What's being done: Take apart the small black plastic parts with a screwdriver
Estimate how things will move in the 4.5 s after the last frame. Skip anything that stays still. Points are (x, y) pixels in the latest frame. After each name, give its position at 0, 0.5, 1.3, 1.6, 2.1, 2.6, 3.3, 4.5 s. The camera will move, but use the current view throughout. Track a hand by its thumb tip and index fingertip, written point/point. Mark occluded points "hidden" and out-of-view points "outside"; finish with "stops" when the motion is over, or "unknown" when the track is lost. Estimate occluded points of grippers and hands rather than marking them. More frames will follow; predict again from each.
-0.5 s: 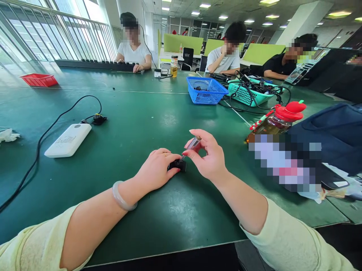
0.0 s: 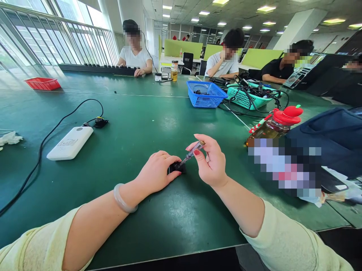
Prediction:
left hand: (180, 172)/(180, 163) (178, 173)/(181, 163) (179, 173)/(181, 164) (175, 154)/(176, 148) unknown
right hand: (196, 149)/(192, 137) (190, 151)/(190, 138) (193, 149)/(193, 135) (193, 147)/(195, 134) (193, 149)/(197, 135) (193, 148)/(198, 135) (191, 148)/(195, 135) (189, 153)/(189, 139)

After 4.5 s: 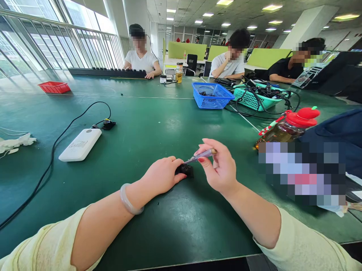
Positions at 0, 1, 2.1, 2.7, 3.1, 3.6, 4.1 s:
clear-handled screwdriver: (201, 156) (206, 153) (206, 149) stops
right hand: (199, 156)/(200, 143) (207, 148)/(210, 135) (203, 145)/(213, 134) (203, 140)/(212, 133) (203, 138)/(210, 136) (207, 137)/(212, 129) (211, 136)/(211, 130)

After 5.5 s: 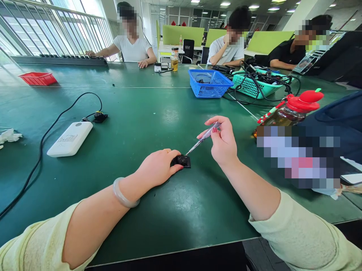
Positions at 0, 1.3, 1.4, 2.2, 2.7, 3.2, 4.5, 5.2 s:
clear-handled screwdriver: (203, 139) (198, 139) (198, 140) (196, 143) (198, 141) (196, 141) (195, 143) (196, 151)
small black component with metal contacts: (183, 159) (182, 159) (182, 159) (182, 159) (182, 158) (181, 158) (182, 158) (185, 168)
right hand: (210, 127)/(208, 123) (198, 129)/(202, 123) (197, 129)/(202, 124) (204, 134)/(200, 127) (203, 127)/(203, 124) (201, 127)/(203, 129) (205, 130)/(203, 131) (201, 132)/(198, 132)

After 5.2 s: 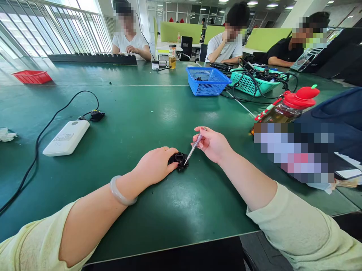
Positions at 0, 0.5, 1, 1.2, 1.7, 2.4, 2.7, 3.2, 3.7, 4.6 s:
clear-handled screwdriver: (193, 148) (198, 137) (182, 146) (186, 134) (178, 142) (170, 147) (172, 140) (179, 141) (176, 138) (181, 136)
black rectangular plastic frame: (177, 159) (175, 156) (172, 156) (170, 156) (169, 155) (167, 155) (167, 155) (171, 156) stops
black square plastic housing: (179, 157) (176, 154) (172, 155) (171, 155) (169, 157) (166, 157) (166, 157) (171, 158) stops
left hand: (177, 162)/(177, 157) (175, 159)/(172, 155) (171, 161)/(171, 153) stops
right hand: (199, 129)/(196, 130) (207, 118)/(205, 120) (176, 147)/(174, 138) (183, 123)/(185, 114) (172, 138)/(173, 130) (162, 149)/(161, 142) (160, 141)/(162, 132) (176, 134)/(177, 126) (170, 128)/(174, 123) (176, 133)/(180, 123)

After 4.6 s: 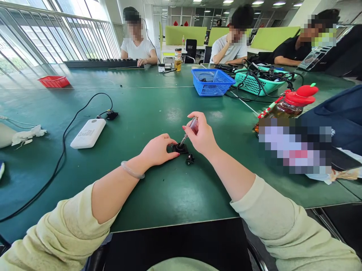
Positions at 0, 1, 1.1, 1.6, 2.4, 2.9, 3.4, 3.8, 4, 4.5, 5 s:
clear-handled screwdriver: (188, 131) (190, 133) (190, 133) (200, 130) (197, 133) (201, 130) (199, 132) (199, 132) (199, 132) (196, 133) (195, 136)
black rectangular plastic frame: (178, 149) (178, 146) (178, 145) (164, 135) (162, 139) (161, 141) (119, 149) hidden hidden hidden (98, 155)
small black component with metal contacts: (190, 160) (190, 160) (190, 160) (190, 160) (180, 154) (178, 150) (145, 148) (120, 147) (102, 146) (107, 148) hidden
black square plastic housing: (180, 148) (179, 148) (179, 148) (179, 148) (179, 148) (179, 148) (142, 145) (107, 142) (106, 142) (109, 146) (106, 142)
left hand: (179, 153)/(177, 147) (178, 150)/(176, 144) (177, 149)/(176, 143) (165, 139)/(160, 133) (181, 160)/(181, 136) (184, 155)/(186, 145) (146, 147)/(145, 139) (116, 141)/(102, 134) (113, 145)/(100, 131) (117, 149)/(111, 145) (98, 133)/(96, 128)
right hand: (184, 128)/(188, 119) (187, 126)/(190, 120) (186, 126)/(190, 119) (201, 120)/(201, 110) (194, 122)/(197, 115) (200, 120)/(202, 113) (198, 122)/(200, 114) (199, 122)/(200, 113) (198, 123)/(200, 113) (194, 125)/(193, 116) (192, 126)/(193, 117)

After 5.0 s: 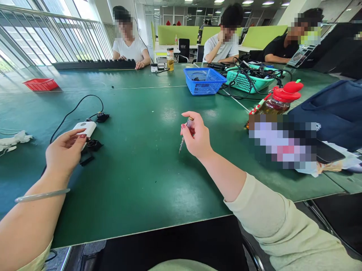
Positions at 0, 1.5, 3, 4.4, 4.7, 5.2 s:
black rectangular plastic frame: (87, 160) (87, 160) (87, 160) (86, 145) (87, 147) (87, 148)

